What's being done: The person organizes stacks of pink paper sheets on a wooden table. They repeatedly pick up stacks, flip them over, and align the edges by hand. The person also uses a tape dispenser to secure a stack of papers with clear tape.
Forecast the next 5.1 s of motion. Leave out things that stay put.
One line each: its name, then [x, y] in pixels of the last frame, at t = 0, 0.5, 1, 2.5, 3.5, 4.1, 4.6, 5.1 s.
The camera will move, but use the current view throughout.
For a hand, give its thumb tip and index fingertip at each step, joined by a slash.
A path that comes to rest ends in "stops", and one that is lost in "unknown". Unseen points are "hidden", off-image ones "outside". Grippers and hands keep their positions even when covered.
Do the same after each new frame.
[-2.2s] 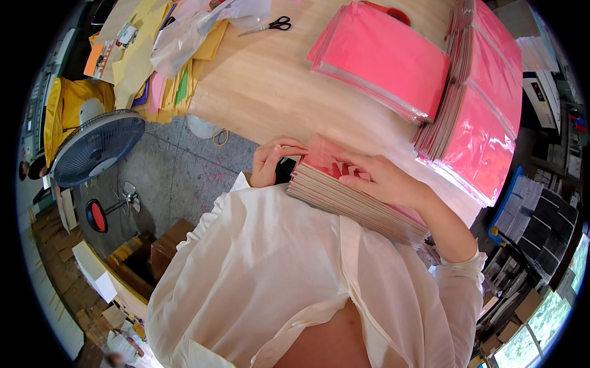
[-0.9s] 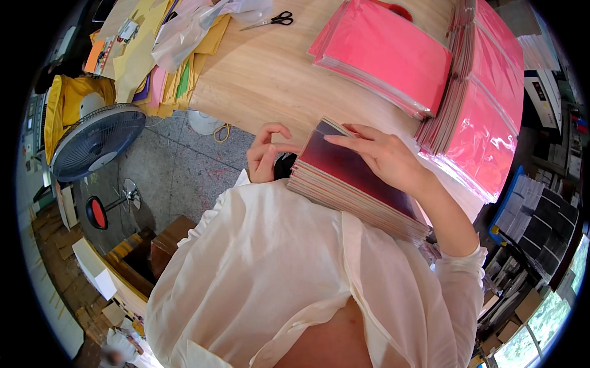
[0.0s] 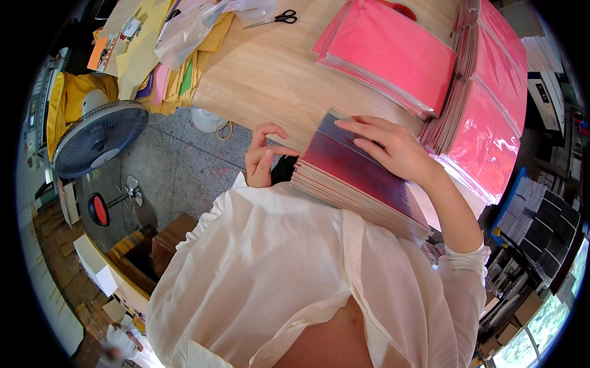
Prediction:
left hand: [271, 155]/[292, 154] [272, 157]/[292, 156] [272, 156]/[292, 155] [281, 156]/[301, 150] [273, 180]/[293, 159] [268, 175]/[293, 164] [279, 168]/[303, 153] [284, 174]/[304, 164]
right hand: [360, 143]/[341, 124] [353, 165]/[337, 133] [352, 181]/[325, 152] [359, 155]/[334, 140] [356, 159]/[339, 136] [357, 161]/[334, 145] [357, 160]/[332, 147] [353, 168]/[332, 151]

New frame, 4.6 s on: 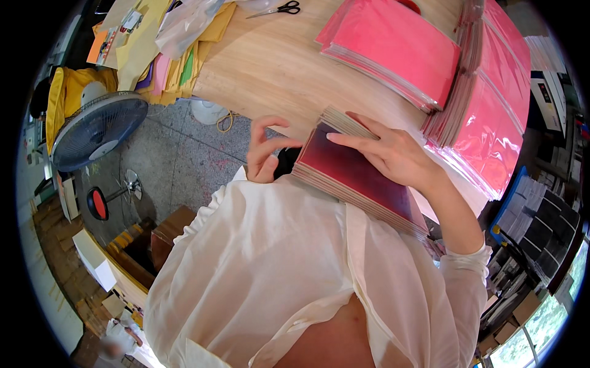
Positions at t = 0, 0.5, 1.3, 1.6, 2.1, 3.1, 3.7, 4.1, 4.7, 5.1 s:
thick stack of wrapped pink paper: [369, 156] [369, 159] [368, 152] [371, 143] [373, 137] [385, 163] [367, 169] [375, 126] [396, 46] [396, 43]
thin stack of wrapped pink paper: [354, 196] [354, 197] [354, 189] [360, 193] [190, 68] [236, 44] stops
left hand: [282, 156]/[307, 142] [287, 163]/[308, 153] [306, 173]/[316, 143] [316, 174]/[334, 165] [136, 113]/[140, 87] [336, 146]/[341, 125] [319, 115]/[325, 127] [329, 84]/[336, 80] [351, 16]/[347, 4] [351, 12]/[354, 20]
right hand: [362, 150]/[337, 136] [358, 158]/[337, 139] [366, 154]/[352, 115] [380, 148]/[389, 118] [382, 144]/[392, 121] [470, 188]/[465, 174] [420, 187]/[410, 186] [446, 164]/[434, 151] [440, 69]/[454, 73] [441, 63]/[454, 72]

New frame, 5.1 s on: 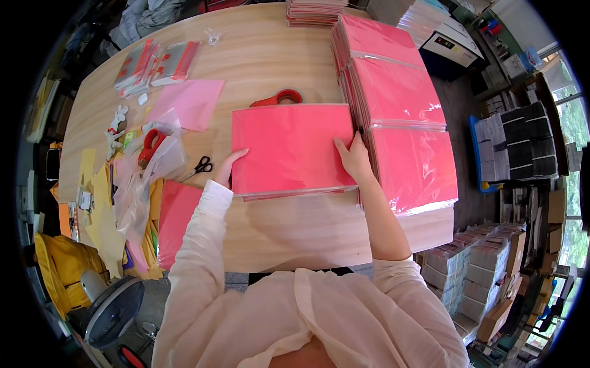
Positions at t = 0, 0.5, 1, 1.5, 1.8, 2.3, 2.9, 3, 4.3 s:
thick stack of wrapped pink paper: [293, 149] [291, 150] [286, 150] [300, 148] [306, 150] [302, 149] [298, 152] [296, 148] [251, 155]
pile of wrapped pink paper: [297, 194] [297, 194] [297, 194] [301, 192] [305, 192] [303, 193] hidden hidden [241, 164]
red tape dispenser: [282, 98] [282, 98] [282, 98] [282, 98] [282, 98] [282, 98] [282, 98] [282, 98] [179, 100]
left hand: [245, 149]/[251, 149] [247, 151]/[254, 149] [236, 143]/[245, 141] [256, 118]/[251, 114] [259, 120]/[255, 113] [234, 146]/[256, 143] [240, 141]/[267, 137] [239, 143]/[264, 138] [171, 189]/[158, 182]
right hand: [338, 137]/[353, 131] [336, 136]/[347, 138] [346, 146]/[358, 137] [337, 168]/[318, 169] [342, 170]/[322, 166] [355, 174]/[332, 174] [324, 195]/[306, 203] [309, 197]/[298, 202] [189, 88]/[182, 78]

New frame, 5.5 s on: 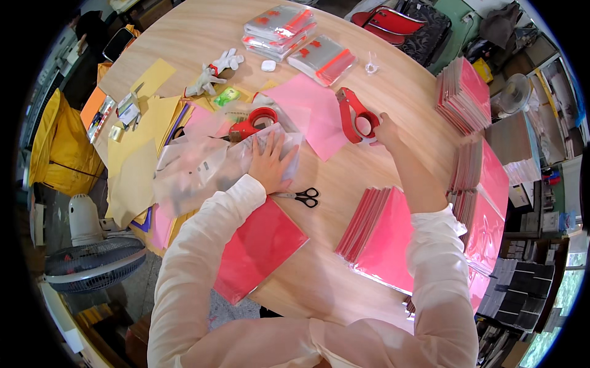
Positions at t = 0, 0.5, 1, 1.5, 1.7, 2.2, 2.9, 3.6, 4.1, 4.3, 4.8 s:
thin stack of wrapped pink paper: [258, 247] [258, 247] [258, 247] [258, 247] [258, 247] [258, 247] [258, 247] [239, 247] [270, 284] [328, 316] [341, 312]
red tape dispenser: [358, 118] [325, 105] [380, 112] [362, 113] [350, 113] [326, 104] stops
light pink sheet: [313, 112] [313, 112] [311, 99] [164, 49] [168, 105] [169, 127] stops
translucent plastic bag: [221, 164] [238, 164] [244, 155] [244, 155] [244, 155] [236, 151] [227, 118] [226, 143] stops
clear tape roll: hidden hidden hidden hidden hidden [291, 148] [290, 126] [297, 121] stops
left hand: [288, 181]/[297, 146] [308, 145]/[293, 116] [326, 129]/[325, 115] [140, 88]/[138, 92] [138, 124]/[141, 131] [242, 200]/[254, 175] [216, 149]/[224, 135] [217, 269]/[211, 259] [229, 289]/[217, 273] [276, 306]/[271, 297] [304, 309]/[302, 290]
right hand: [379, 129]/[379, 113] [350, 110]/[349, 99] [391, 129]/[398, 117] [387, 130]/[391, 116] [367, 120]/[370, 106] [338, 109]/[353, 97] [307, 140]/[315, 123] [259, 219]/[276, 208] [305, 284]/[316, 262] [360, 322]/[366, 315] [363, 327]/[379, 320]

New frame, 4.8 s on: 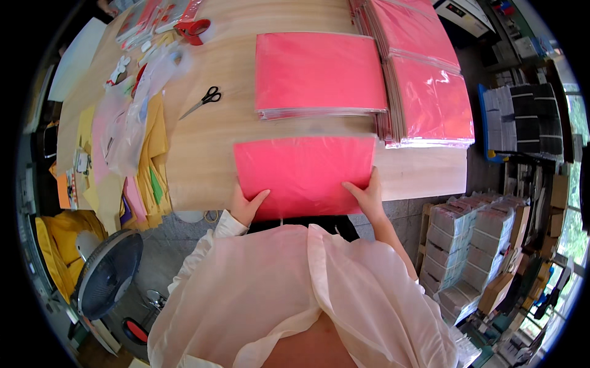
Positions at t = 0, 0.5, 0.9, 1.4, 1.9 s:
thin stack of wrapped pink paper: [306, 177] [246, 180] [232, 178] [243, 178] [243, 178]
left hand: [267, 192]/[254, 174] [212, 189]/[199, 179] [198, 187]/[180, 177] [239, 78]/[241, 91] [272, 73]/[277, 79]
right hand: [343, 183]/[358, 168] [285, 186]/[298, 173] [290, 162]/[295, 161] [372, 108]/[350, 114] [357, 92]/[345, 90]

